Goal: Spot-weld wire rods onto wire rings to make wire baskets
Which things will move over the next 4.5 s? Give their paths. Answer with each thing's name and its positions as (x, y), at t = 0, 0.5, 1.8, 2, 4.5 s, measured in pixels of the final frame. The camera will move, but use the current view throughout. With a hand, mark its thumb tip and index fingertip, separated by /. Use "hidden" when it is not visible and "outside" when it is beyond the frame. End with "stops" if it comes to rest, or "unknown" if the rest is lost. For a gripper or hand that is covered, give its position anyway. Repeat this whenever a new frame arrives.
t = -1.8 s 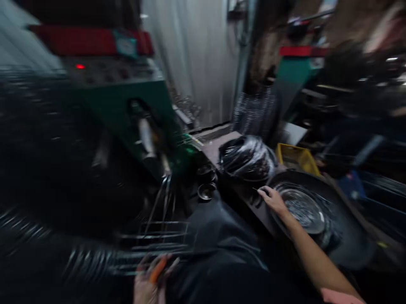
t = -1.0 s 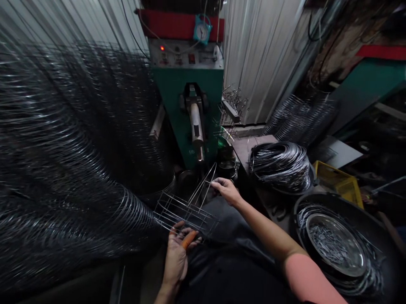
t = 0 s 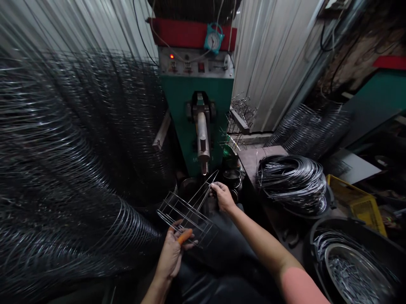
oval wire basket with handle: (186, 217) (185, 209) (194, 221) (199, 231) hidden
short wire rod: (209, 184) (206, 175) hidden hidden hidden
left hand: (190, 230)/(181, 222) (188, 217)/(180, 210) (180, 223)/(180, 218) (186, 254)/(177, 228) unknown
right hand: (211, 184)/(211, 188) (208, 176)/(208, 179) (212, 227)/(209, 230) (211, 226)/(209, 232) (262, 257)/(265, 261)

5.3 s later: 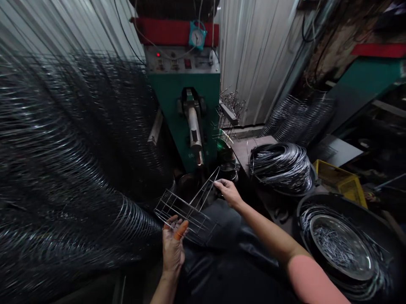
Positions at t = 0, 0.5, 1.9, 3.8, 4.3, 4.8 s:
oval wire basket with handle: (185, 215) (185, 212) (183, 194) hidden hidden hidden
short wire rod: (213, 182) (208, 180) (203, 166) hidden hidden hidden
left hand: (184, 223)/(176, 217) (182, 217)/(175, 212) (180, 196)/(174, 193) unknown
right hand: (214, 182)/(215, 187) (210, 179)/(209, 184) (204, 171)/(203, 174) unknown

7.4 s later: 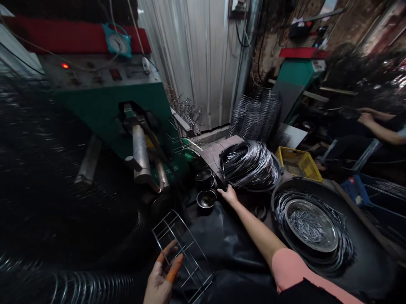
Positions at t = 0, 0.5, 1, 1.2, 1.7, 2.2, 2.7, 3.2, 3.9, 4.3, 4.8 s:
oval wire basket frame: (183, 258) (180, 254) (177, 251) (177, 257) (160, 255) (146, 244) (147, 247) (134, 249) (149, 228) (156, 224) (157, 217)
bent wire basket handle: (217, 169) (217, 157) (226, 149) (238, 170) (227, 208) (192, 260) (193, 255) (171, 245) (176, 186) (182, 197) (179, 186)
left hand: (180, 256)/(173, 242) (176, 258)/(170, 244) (168, 260)/(165, 245) (168, 260)/(163, 244) (131, 256)/(131, 249) (108, 247)/(129, 237) (113, 247)/(133, 237) (135, 236)/(139, 229) (135, 228)/(132, 223) (144, 217)/(140, 215) (146, 206)/(144, 205)
right hand: (219, 189)/(223, 186) (220, 166)/(219, 165) (229, 146)/(224, 146) (243, 167)/(239, 163) (255, 230)/(242, 226) (223, 275)/(214, 274) (219, 261)/(212, 261) (184, 264)/(187, 259) (192, 176)/(192, 174) (188, 188)/(191, 186) (186, 179)/(187, 180)

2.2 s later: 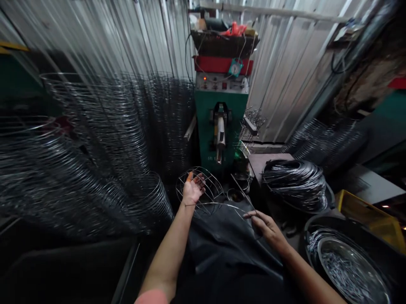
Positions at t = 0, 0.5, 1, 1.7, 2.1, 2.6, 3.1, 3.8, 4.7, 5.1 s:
oval wire basket frame: (200, 190) (199, 191) (196, 186) (206, 180) (209, 179) (211, 175) (213, 174) (213, 175) (212, 170) (213, 171)
bent wire basket handle: (235, 201) (236, 200) (226, 187) (234, 163) (232, 173) (231, 167) (231, 167) (231, 168) (234, 165) (230, 163)
left hand: (192, 174)/(201, 175) (193, 176)/(202, 177) (208, 174)/(207, 175) (206, 172)/(203, 171) (210, 171)/(206, 171) (212, 166)/(209, 166) (214, 164)/(210, 165) stops
right hand: (252, 218)/(244, 219) (253, 209)/(245, 212) (237, 192)/(236, 195) (247, 161)/(246, 161) (239, 169)/(240, 170) (238, 164)/(237, 166) (238, 163)/(237, 165) (238, 163)/(236, 165) (240, 169)/(239, 169) (233, 164)/(232, 166)

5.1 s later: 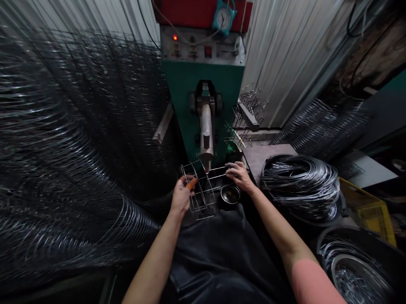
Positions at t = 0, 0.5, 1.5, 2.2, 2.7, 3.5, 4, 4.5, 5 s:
oval wire basket frame: (199, 190) (199, 186) (184, 208) (191, 271) (198, 258) (197, 255) (203, 218) (203, 202) (204, 195)
bent wire basket handle: (222, 172) (222, 169) (228, 196) (235, 195) (204, 197) (233, 206) (228, 184) (221, 180) (222, 175)
left hand: (197, 179)/(192, 179) (197, 174)/(192, 174) (176, 206)/(174, 201) (176, 230)/(197, 231) (173, 257)/(187, 251) (195, 264)/(180, 238) (201, 213)/(189, 201) (203, 194)/(193, 186) (203, 187)/(193, 181)
right hand: (227, 175)/(225, 176) (226, 171)/(224, 172) (253, 187)/(250, 174) outside/(233, 297) (218, 276)/(220, 270) (217, 264)/(213, 255) (223, 183)/(224, 177) (216, 176)/(220, 176) (216, 170)/(219, 170)

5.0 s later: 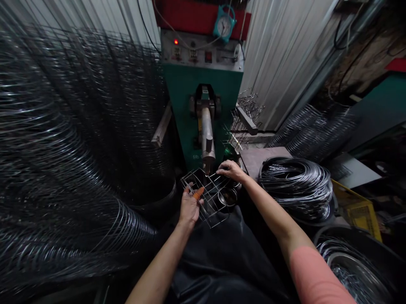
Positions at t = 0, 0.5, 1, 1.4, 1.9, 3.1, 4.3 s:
oval wire basket frame: (204, 198) (204, 198) (201, 197) (200, 194) (199, 191) (190, 232) (212, 294)
bent wire basket handle: (222, 177) (223, 176) (221, 174) (219, 171) (218, 170) (226, 193) (210, 183)
left hand: (204, 189)/(193, 183) (202, 187)/(192, 183) (200, 190)/(191, 183) (198, 187)/(188, 182) (197, 182)/(186, 178) (157, 226)/(151, 210) (199, 191)/(203, 185)
right hand: (216, 172)/(218, 173) (214, 170)/(217, 171) (222, 176)/(226, 174) (215, 176)/(221, 174) (214, 171)/(219, 170) (240, 198)/(234, 192) (218, 186)/(215, 185)

